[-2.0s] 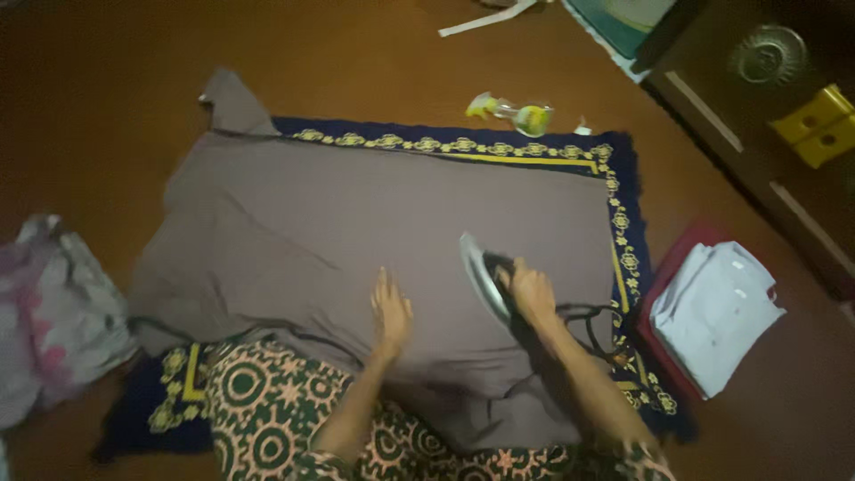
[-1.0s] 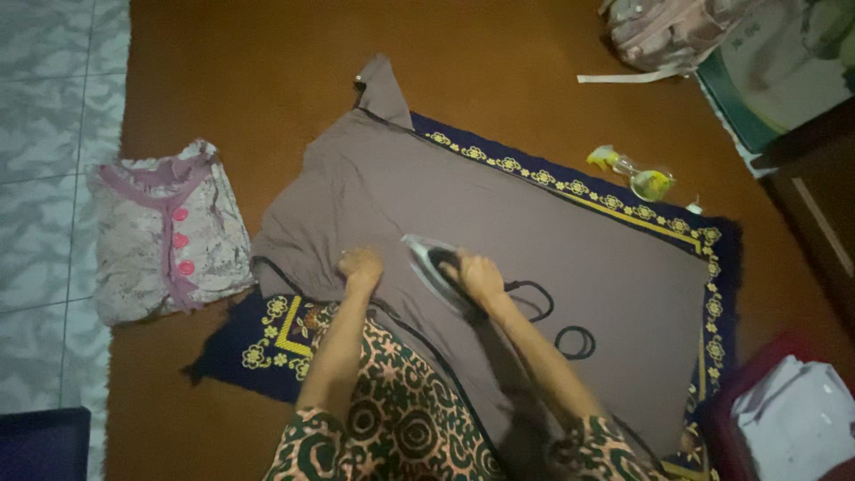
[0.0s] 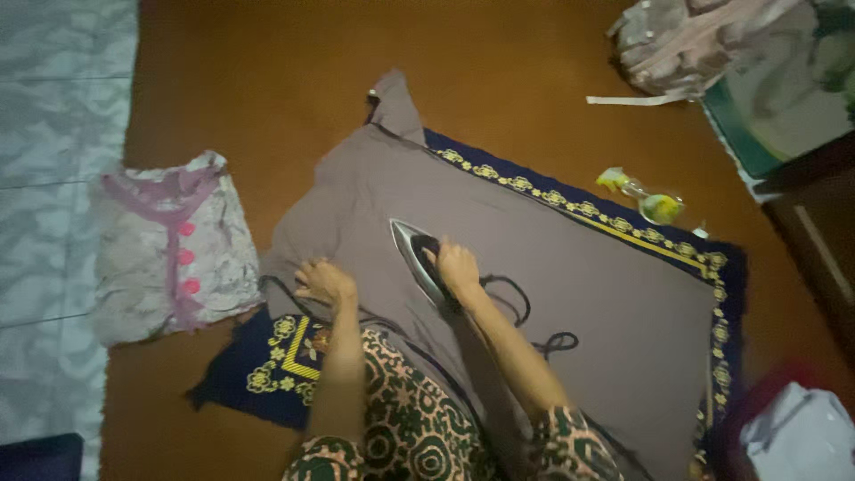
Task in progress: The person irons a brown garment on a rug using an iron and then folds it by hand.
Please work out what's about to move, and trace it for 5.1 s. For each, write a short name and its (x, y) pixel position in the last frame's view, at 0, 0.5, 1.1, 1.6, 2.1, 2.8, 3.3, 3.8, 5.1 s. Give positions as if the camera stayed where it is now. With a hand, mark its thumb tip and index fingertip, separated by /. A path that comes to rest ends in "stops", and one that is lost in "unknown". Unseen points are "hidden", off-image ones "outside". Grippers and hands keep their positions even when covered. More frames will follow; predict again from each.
black and silver clothes iron: (423, 261) (626, 323) (698, 337) (706, 348) (813, 284) (810, 311) (812, 314) (833, 312) (845, 311)
left hand: (329, 266)/(321, 263) (409, 243)/(396, 224) (518, 292)/(513, 263) (516, 293)/(514, 263) (518, 291)/(517, 263) (516, 292)/(514, 263) (513, 289)/(513, 262) (512, 288)/(510, 260) (509, 284)/(506, 256)
right hand: (425, 251)/(445, 245) (635, 301)/(653, 318) (708, 327)/(727, 344) (711, 339)/(732, 357) (817, 300)/(824, 315) (777, 322)/(808, 335) (771, 325)/(800, 331) (791, 322)/(815, 332) (692, 342)/(706, 331)

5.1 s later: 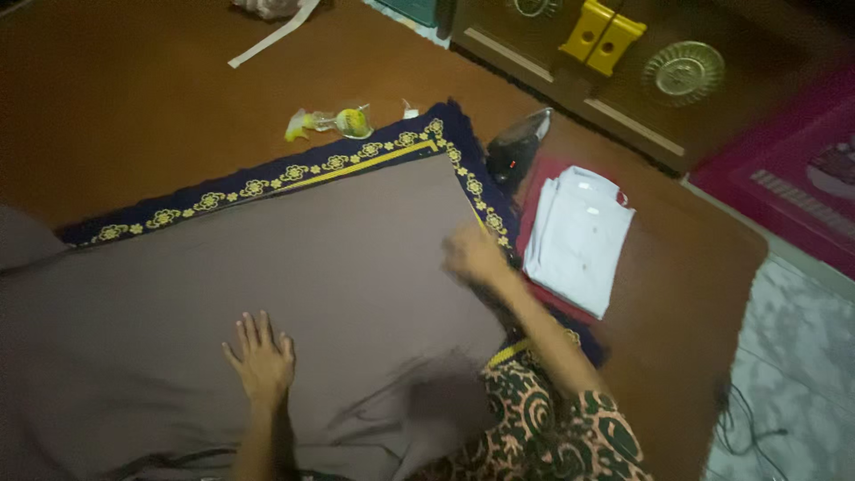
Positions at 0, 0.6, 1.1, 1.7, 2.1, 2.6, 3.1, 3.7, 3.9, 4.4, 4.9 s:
brown garment with dark trim: (247, 321) (247, 321) (269, 318) (260, 290) (247, 247) (244, 261) (254, 261) (265, 259) (256, 263) (283, 261) (280, 264)
left hand: (283, 336)/(260, 313) (239, 309)/(236, 302) (136, 257)/(133, 234) (89, 208)/(72, 194) (70, 167)/(17, 136) (293, 312)/(297, 306) (398, 348)/(400, 340) (459, 356)/(453, 349) (450, 350)/(441, 337) (98, 394)/(72, 374) outside
right hand: (457, 249)/(459, 231) (461, 272)/(464, 271) (430, 165)/(416, 148) (444, 120)/(444, 119) (391, 86)/(403, 61) (461, 245)/(466, 236) (489, 254)/(505, 249) (479, 266)/(484, 262) (470, 271)/(479, 256) (350, 375)/(345, 348) (357, 370)/(357, 346)

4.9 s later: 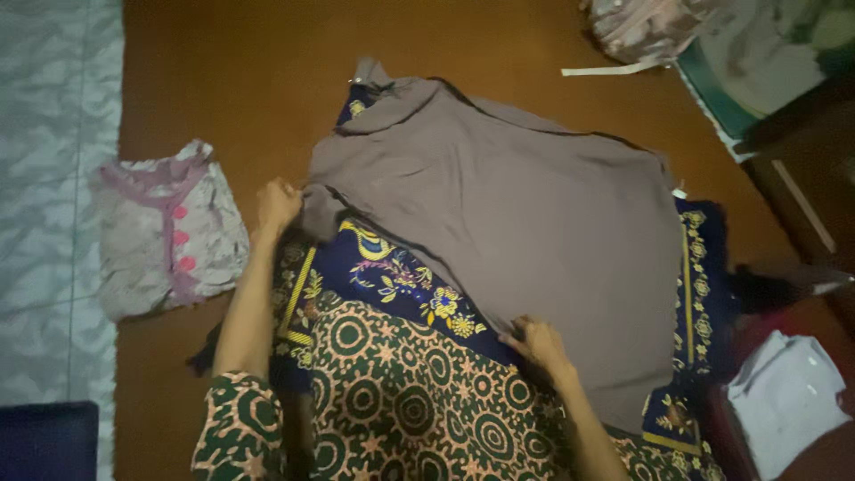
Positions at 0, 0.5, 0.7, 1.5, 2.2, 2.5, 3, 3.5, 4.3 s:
brown garment with dark trim: (508, 220) (506, 218) (508, 223) (508, 219) (497, 222) (493, 221) (497, 223) (488, 220) (477, 207)
left hand: (296, 189)/(287, 187) (322, 247)/(314, 228) (303, 221)/(303, 223) (317, 220)/(301, 216) (299, 210)/(294, 202) (318, 243)/(320, 217) (316, 254)/(318, 243) (341, 241)/(342, 224) (492, 351)/(512, 332)
right hand: (506, 338)/(516, 322) (398, 253)/(395, 253) (357, 241)/(363, 231) (301, 270)/(299, 263) (398, 258)/(406, 239) (410, 255)/(412, 244) (407, 280)/(411, 272) (399, 305)/(400, 287) (637, 372)/(657, 383)

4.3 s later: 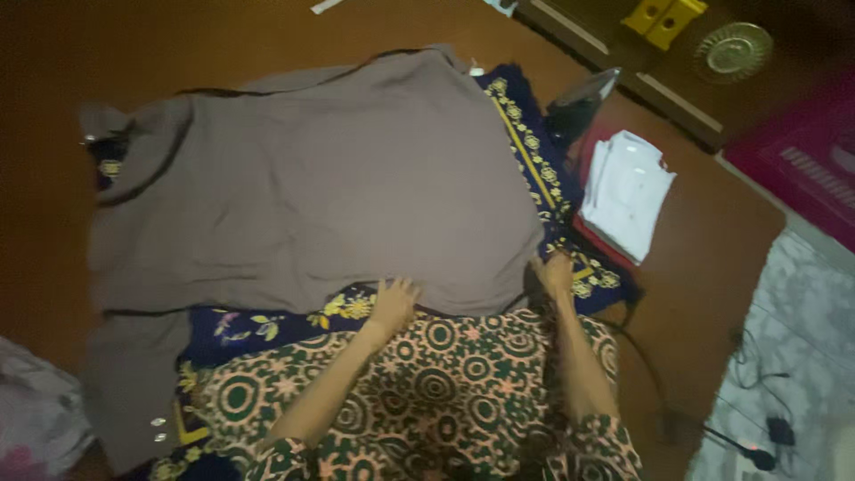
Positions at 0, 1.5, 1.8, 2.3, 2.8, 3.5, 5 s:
brown garment with dark trim: (321, 200) (333, 197) (342, 196) (347, 193) (345, 175) (339, 174) (350, 168)
left hand: (413, 317)/(420, 289) (344, 120)/(343, 102) (306, 114)/(297, 101) (299, 94)/(294, 90) (365, 162)/(366, 158) (430, 286)/(427, 263) (446, 285)/(454, 267)
right hand: (530, 256)/(548, 254) (515, 131)/(534, 132) (513, 131)/(520, 134) (528, 97)/(528, 95) (510, 140)/(512, 135) (541, 224)/(551, 217) (519, 222)/(521, 224)

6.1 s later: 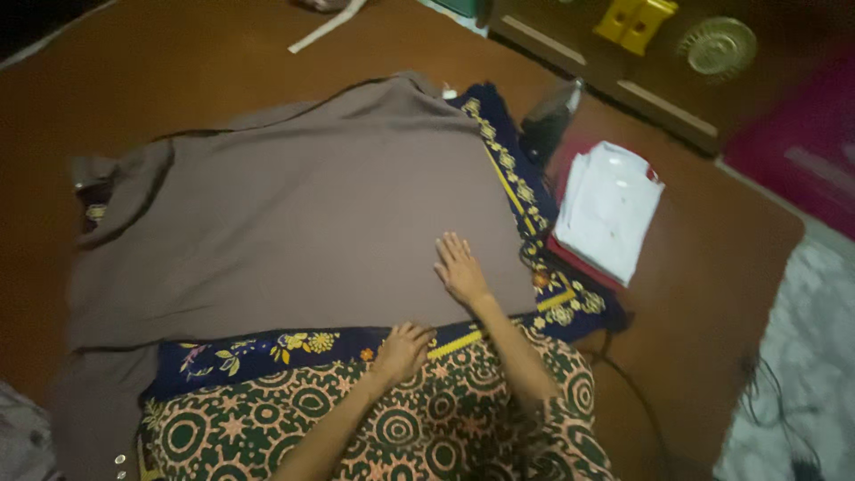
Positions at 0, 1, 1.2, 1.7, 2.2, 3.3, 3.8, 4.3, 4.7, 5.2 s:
brown garment with dark trim: (301, 227) (299, 237) (299, 237) (288, 245) (278, 258) (240, 239) (264, 234) (280, 230) (289, 229) (264, 232)
left hand: (426, 352)/(431, 331) (251, 336)/(256, 327) (249, 336)/(254, 321) (153, 276)/(139, 269) (53, 277)/(31, 279) (185, 355)/(180, 323) (273, 321)/(275, 304) (270, 332)/(271, 321) (265, 336)/(267, 322) (196, 331)/(188, 316)
right hand: (440, 264)/(445, 240) (316, 256)/(320, 233) (285, 254)/(294, 234) (249, 270)/(252, 242) (125, 209)/(124, 197) (234, 210)/(236, 202) (258, 233)/(261, 225) (311, 332)/(304, 318) (318, 330)/(317, 322) (359, 322)/(346, 304)

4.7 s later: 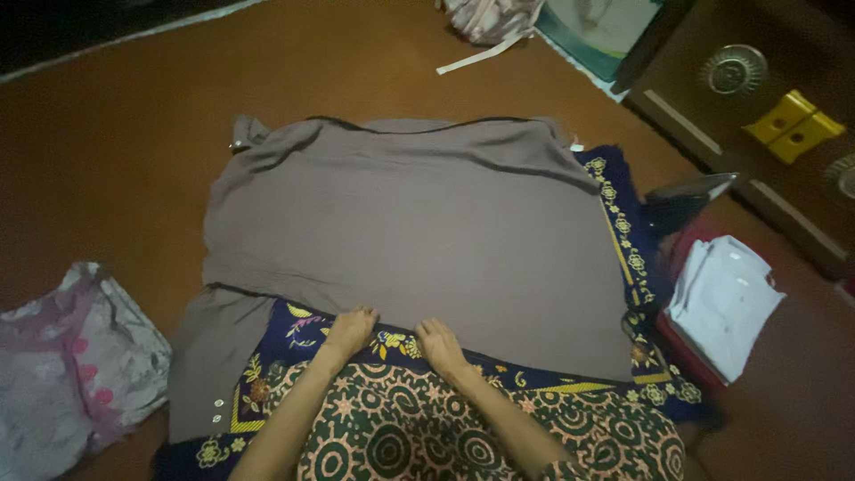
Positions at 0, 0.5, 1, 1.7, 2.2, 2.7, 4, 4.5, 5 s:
brown garment with dark trim: (414, 238) (395, 236) (402, 243) (405, 249) (402, 235) (411, 238) (430, 223) (438, 226) (438, 226)
left hand: (369, 330)/(373, 317) (315, 308)/(311, 292) (296, 311)/(292, 300) (292, 319)/(286, 318) (289, 320)/(281, 323) (473, 369)/(471, 346) (497, 337)/(490, 329) (521, 309)/(516, 281) (520, 311)/(516, 282)
right hand: (419, 339)/(420, 331) (459, 342)/(450, 322) (462, 350)/(457, 332) (438, 361)/(430, 343) (477, 362)/(469, 343) (519, 363)/(516, 349) (613, 328)/(626, 328) (585, 251)/(594, 238) (673, 220)/(705, 228)

